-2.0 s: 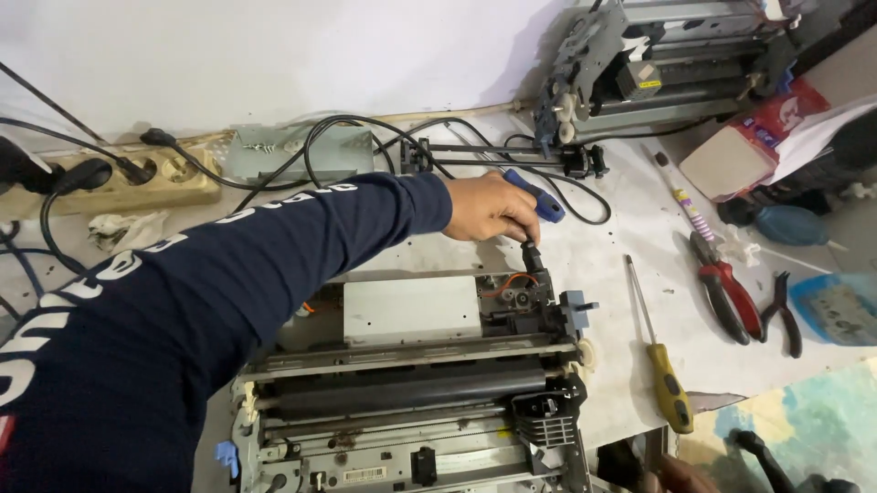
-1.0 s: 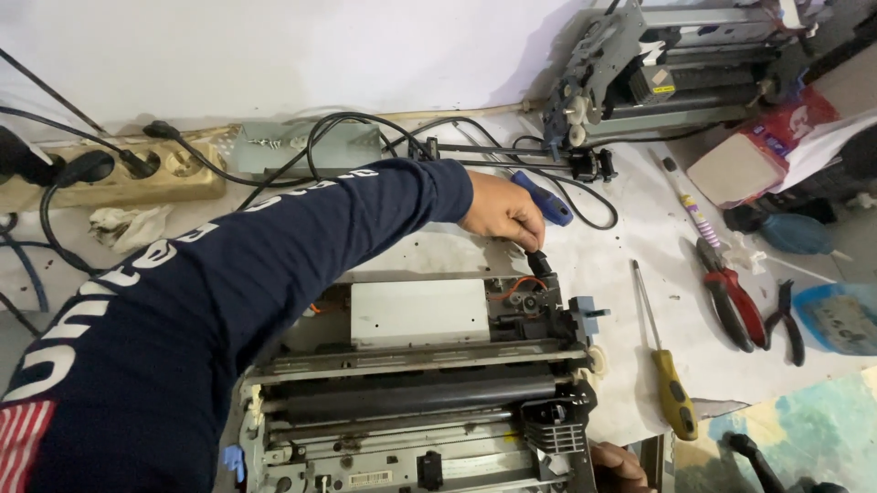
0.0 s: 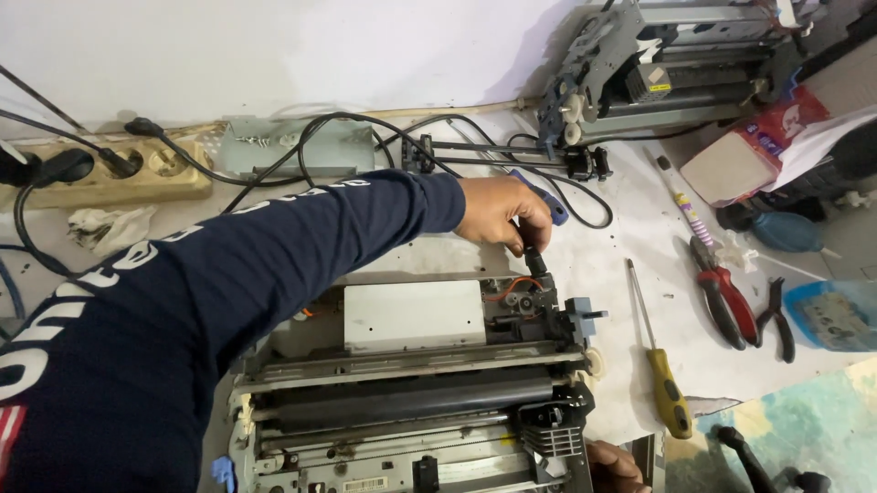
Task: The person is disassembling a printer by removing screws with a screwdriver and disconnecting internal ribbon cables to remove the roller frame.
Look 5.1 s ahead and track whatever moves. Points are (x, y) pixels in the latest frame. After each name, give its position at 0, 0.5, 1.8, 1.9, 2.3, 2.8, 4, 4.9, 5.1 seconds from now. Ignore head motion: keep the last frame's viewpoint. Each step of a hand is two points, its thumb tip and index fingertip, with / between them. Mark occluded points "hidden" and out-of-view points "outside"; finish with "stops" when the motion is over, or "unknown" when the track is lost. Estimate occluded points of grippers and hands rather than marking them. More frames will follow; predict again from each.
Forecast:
left hand: (521, 254)/(542, 251) (529, 260)/(546, 265) outside unknown
right hand: (640, 475)/(601, 454) (646, 482)/(593, 446) outside outside outside outside outside stops

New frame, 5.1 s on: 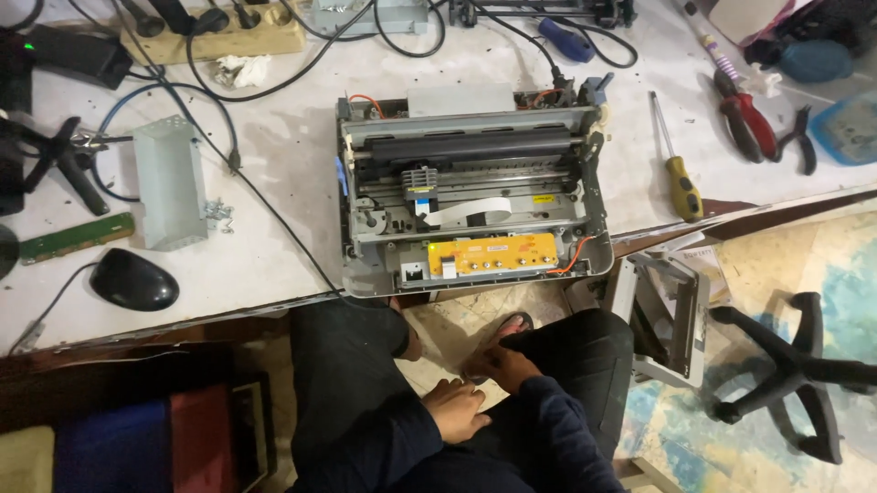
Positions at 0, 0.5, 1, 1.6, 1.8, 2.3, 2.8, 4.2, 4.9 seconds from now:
right hand: (477, 367)/(482, 356) (480, 366)/(481, 355) (482, 366)/(483, 356) (480, 365)/(482, 353) (480, 364)/(481, 353) (488, 339)/(490, 327) (591, 285)/(627, 257) (569, 280)/(610, 247) (583, 280)/(611, 249)

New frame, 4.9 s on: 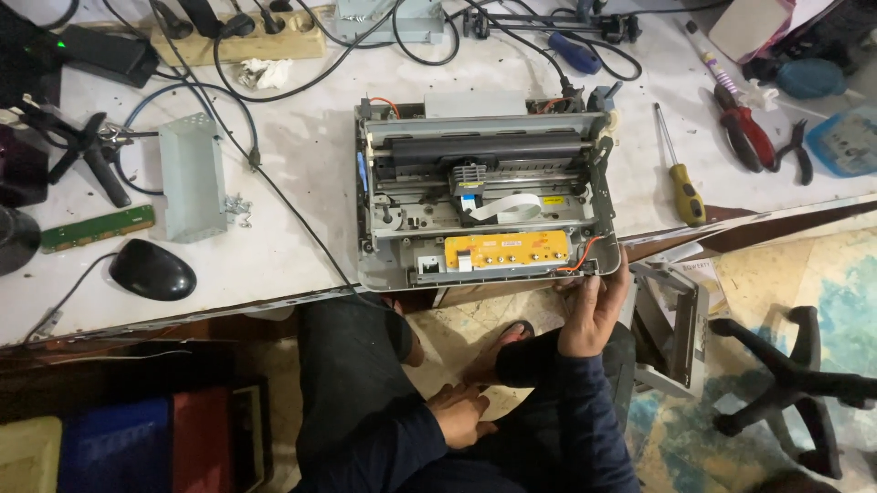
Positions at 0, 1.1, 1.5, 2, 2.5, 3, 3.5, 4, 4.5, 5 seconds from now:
right hand: (595, 280)/(622, 250) (464, 368)/(470, 344) (468, 375)/(465, 349) (467, 372)/(462, 354) (467, 375)/(460, 354) (463, 360)/(469, 345) (600, 295)/(612, 274) (596, 278)/(630, 251) stops

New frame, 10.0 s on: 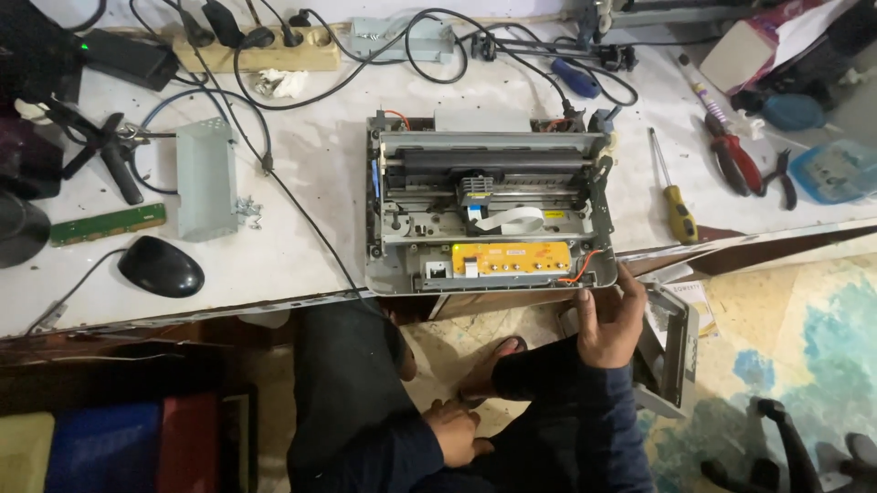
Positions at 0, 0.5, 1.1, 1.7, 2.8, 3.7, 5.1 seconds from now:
left hand: (493, 445)/(472, 428) (517, 471)/(524, 448) (580, 42)/(561, 56) (560, 93)/(552, 102) unknown
right hand: (583, 293)/(618, 268) (591, 304)/(626, 276) (584, 323)/(587, 301) (586, 317)/(579, 302) (570, 320)/(561, 307) (657, 270)/(712, 207) outside

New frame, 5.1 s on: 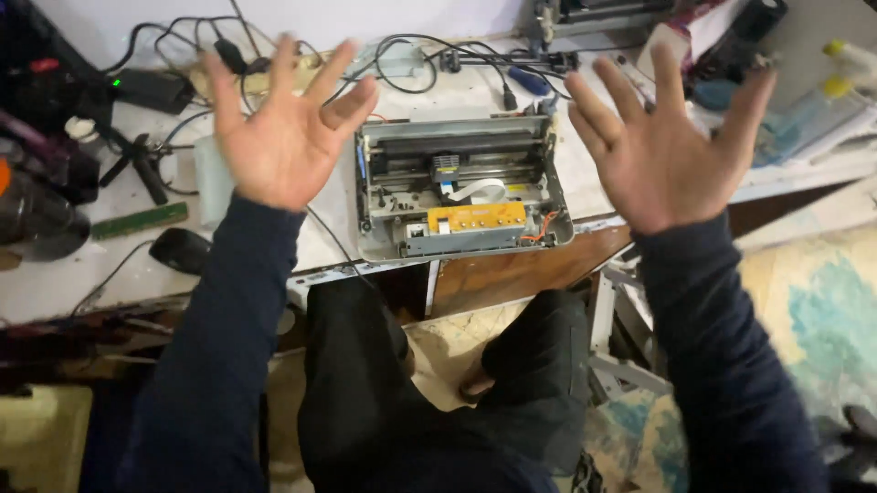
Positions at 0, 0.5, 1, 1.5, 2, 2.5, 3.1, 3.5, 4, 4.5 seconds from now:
yellow-handled screwdriver: (619, 166) (619, 166) (619, 166) (619, 166) (619, 166) (619, 166) (622, 156) (628, 159) (601, 232) (595, 228)
left hand: (207, 75)/(299, 26) (362, 65)/(325, 4) (236, 53)/(264, 27) (375, 134)/(286, 39) (411, 128)/(348, 17) (371, 100)/(338, 19) (357, 204)/(322, 162) (366, 247)/(346, 209) (387, 263)/(360, 217) (384, 260)/(360, 220)
right hand: (773, 90)/(666, 44) (649, 108)/(708, 12) (835, 54)/(708, 22) (640, 117)/(688, 25) (689, 82)/(728, 12) (702, 97)/(699, 41) (609, 177)/(638, 153) (628, 170)/(630, 174) (585, 240)/(582, 237) (570, 231)/(576, 241)

